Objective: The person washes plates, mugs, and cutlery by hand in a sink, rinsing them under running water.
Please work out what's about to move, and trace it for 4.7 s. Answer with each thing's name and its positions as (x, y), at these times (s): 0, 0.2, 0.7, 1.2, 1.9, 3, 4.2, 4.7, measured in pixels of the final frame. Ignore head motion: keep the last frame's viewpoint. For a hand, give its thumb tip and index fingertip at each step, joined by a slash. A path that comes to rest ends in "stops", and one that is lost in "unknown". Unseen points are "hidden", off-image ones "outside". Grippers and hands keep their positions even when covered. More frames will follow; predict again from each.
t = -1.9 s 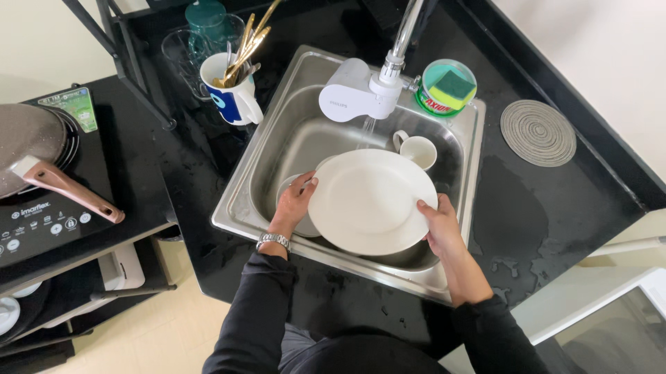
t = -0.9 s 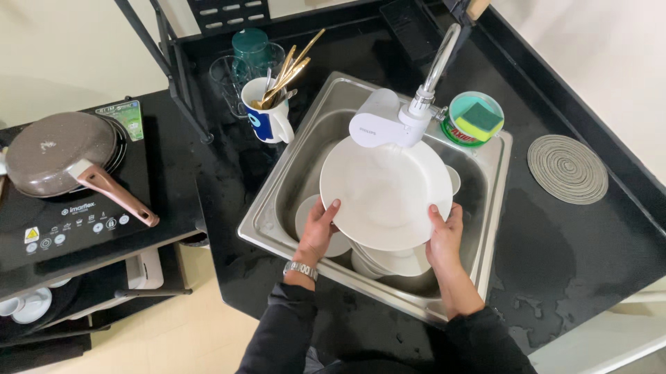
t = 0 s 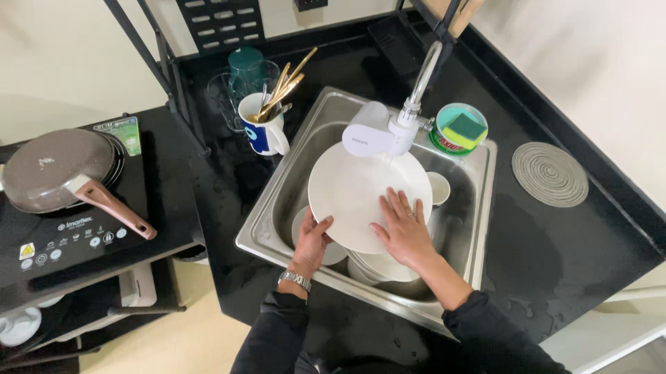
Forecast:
white dinner plate: (369, 195) (373, 197) (361, 189) (360, 188) (363, 193) (426, 221) (378, 215) (369, 200)
left hand: (332, 216)/(324, 200) (335, 216)/(328, 200) (330, 215)/(320, 198) (331, 217)/(320, 199) (333, 218)/(325, 201) (368, 225)/(370, 212) (330, 214)/(335, 200) (329, 211)/(325, 201)
right hand: (371, 224)/(381, 200) (371, 194)/(389, 167) (382, 222)/(386, 193) (352, 249)/(350, 218) (344, 225)/(343, 197) (471, 209)/(476, 195) (424, 238)/(401, 233) (443, 210)/(423, 175)

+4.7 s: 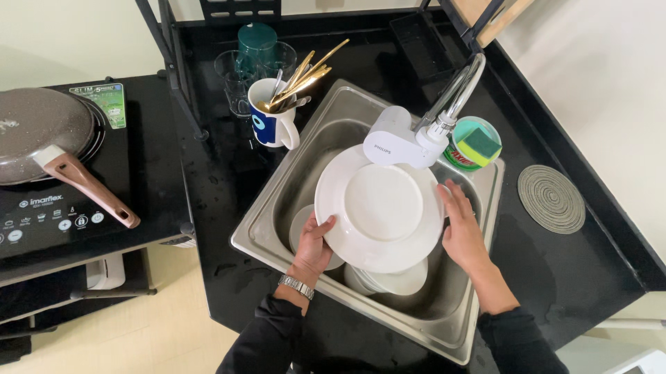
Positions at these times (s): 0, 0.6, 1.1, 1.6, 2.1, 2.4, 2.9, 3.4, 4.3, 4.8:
white dinner plate: (380, 208) (373, 204) (371, 202) (377, 203) (420, 205) (422, 207) (419, 206) (383, 204) (369, 196) (391, 216)
left hand: (337, 214)/(333, 203) (336, 214)/(329, 199) (333, 213)/(327, 199) (334, 209)/(331, 199) (367, 185)/(369, 185) (370, 187)/(364, 179) (389, 178)/(377, 158) (326, 183)/(331, 188) (308, 192)/(317, 201) (325, 197)/(333, 201)
right hand: (451, 225)/(439, 187) (364, 183)/(379, 157) (389, 228)/(397, 193) (356, 214)/(359, 181) (478, 217)/(475, 209) (473, 230)/(472, 221) (469, 228)/(469, 218) (432, 208)/(438, 204) (370, 216)/(367, 191) (448, 185)/(445, 182)

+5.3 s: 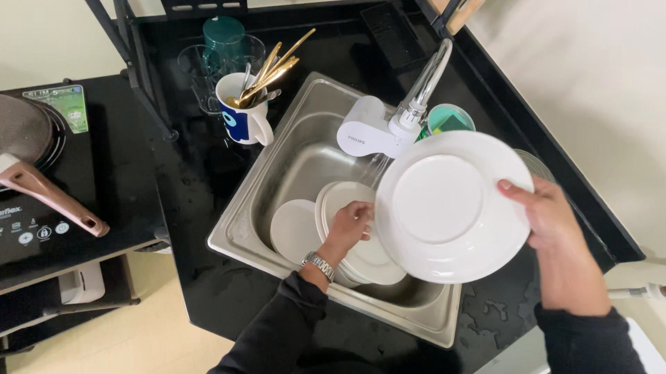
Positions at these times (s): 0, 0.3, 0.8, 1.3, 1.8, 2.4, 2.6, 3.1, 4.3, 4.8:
white dinner plate: (454, 207) (496, 190) (537, 202) (516, 204) (497, 238) stops
white dinner plate: (367, 233) (367, 233) (367, 233) (367, 233) (367, 233) (367, 233) (367, 233) (367, 233) (350, 234) (353, 240)
left hand: (368, 209)/(373, 208) (337, 220)/(348, 207) (328, 217)/(337, 208) (328, 218)/(336, 211) (327, 220)/(334, 212) (324, 218)/(331, 209) (322, 217)/(328, 208) (319, 214)/(323, 201) (337, 219)/(327, 203) (331, 215)/(323, 199)
right hand: (499, 186)/(497, 178) (537, 172)/(540, 168) (560, 194)/(567, 197) (538, 222)/(543, 217) (477, 257)/(467, 228) (452, 263)/(459, 233) (450, 264)/(459, 234) (392, 255)/(400, 241) (399, 251)/(413, 255) (400, 243)/(415, 251)

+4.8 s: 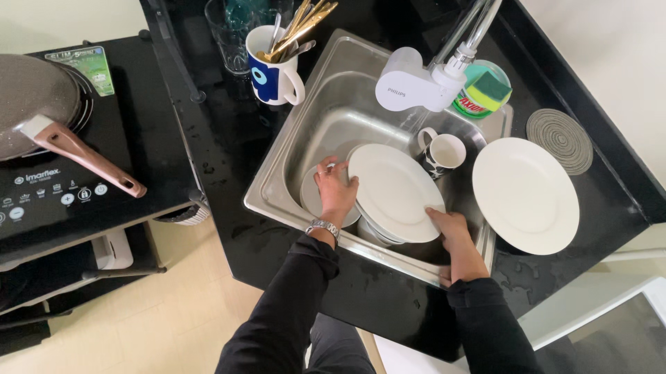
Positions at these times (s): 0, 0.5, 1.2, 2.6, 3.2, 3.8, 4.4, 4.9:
white dinner plate: (396, 193) (377, 182) (388, 163) (388, 155) (393, 160) (438, 166) (503, 196) (429, 177)
left hand: (355, 180)/(347, 165) (327, 169)/(321, 154) (337, 173)/(321, 150) (350, 187)/(350, 167) (351, 184)/(352, 167) (385, 152)/(379, 149) (406, 168)/(409, 186) (363, 137)/(386, 165)
right hand: (426, 207)/(439, 216) (420, 202)/(421, 196) (441, 169)/(446, 162) (353, 175)/(349, 141) (350, 157)/(354, 125) (487, 159)/(493, 150) (556, 202)/(556, 194) (475, 219)/(465, 190)

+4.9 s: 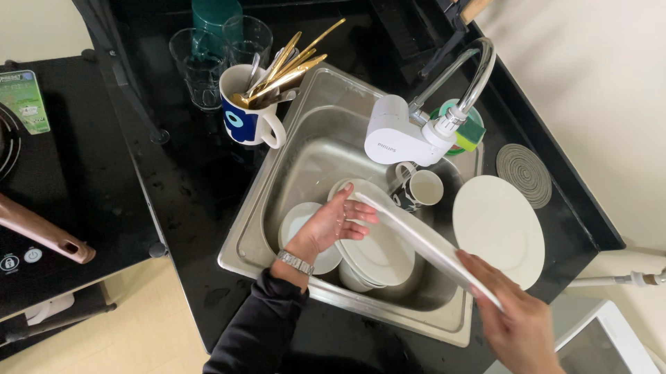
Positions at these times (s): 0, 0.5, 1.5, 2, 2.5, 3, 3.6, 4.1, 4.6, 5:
white dinner plate: (427, 243) (389, 215) (369, 183) (365, 179) (378, 194) (374, 192) (402, 210) (517, 215) (547, 210) (531, 203)
left hand: (350, 184)/(374, 212) (333, 194)/(340, 184) (326, 189)/(324, 178) (322, 186)/(320, 176) (333, 190)/(332, 180) (331, 188)/(330, 178) (345, 199)/(347, 193) (356, 214)/(358, 216) (352, 211)/(356, 209) (352, 212)/(357, 209)
right hand: (475, 290)/(466, 261) (445, 258)/(409, 244) (350, 228)/(340, 199) (382, 180)/(406, 158) (367, 163)/(370, 150) (362, 231)/(362, 200) (460, 212)/(460, 205) (588, 215)/(592, 208) (579, 221)/(597, 209) (562, 231)/(571, 231)

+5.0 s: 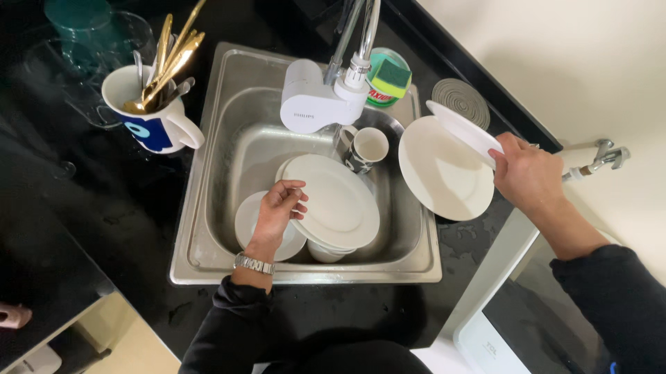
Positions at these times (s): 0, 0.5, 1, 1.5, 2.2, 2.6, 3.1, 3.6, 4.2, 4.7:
white dinner plate: (468, 133) (458, 139) (458, 155) (448, 171) (452, 165) stops
white dinner plate: (331, 202) (331, 202) (331, 202) (331, 202) (331, 202) (331, 202) (331, 202) (331, 202) (336, 204) (346, 206)
left hand: (299, 191)/(304, 186) (298, 191)/(303, 187) (296, 189)/(301, 184) (296, 190)/(301, 185) (264, 180)/(270, 174) (273, 186)/(279, 182) (273, 181)/(279, 179) (266, 195)/(268, 184) (283, 198)/(279, 189) (287, 197)/(282, 195)
right hand: (498, 152)/(505, 149) (488, 155)/(494, 155) (470, 177)/(467, 169) (421, 216)/(430, 192) (388, 219)/(394, 193) (360, 230)/(356, 221) (357, 234)/(351, 229) (353, 233)/(348, 228) (357, 204)/(368, 193) (360, 205)/(369, 194)

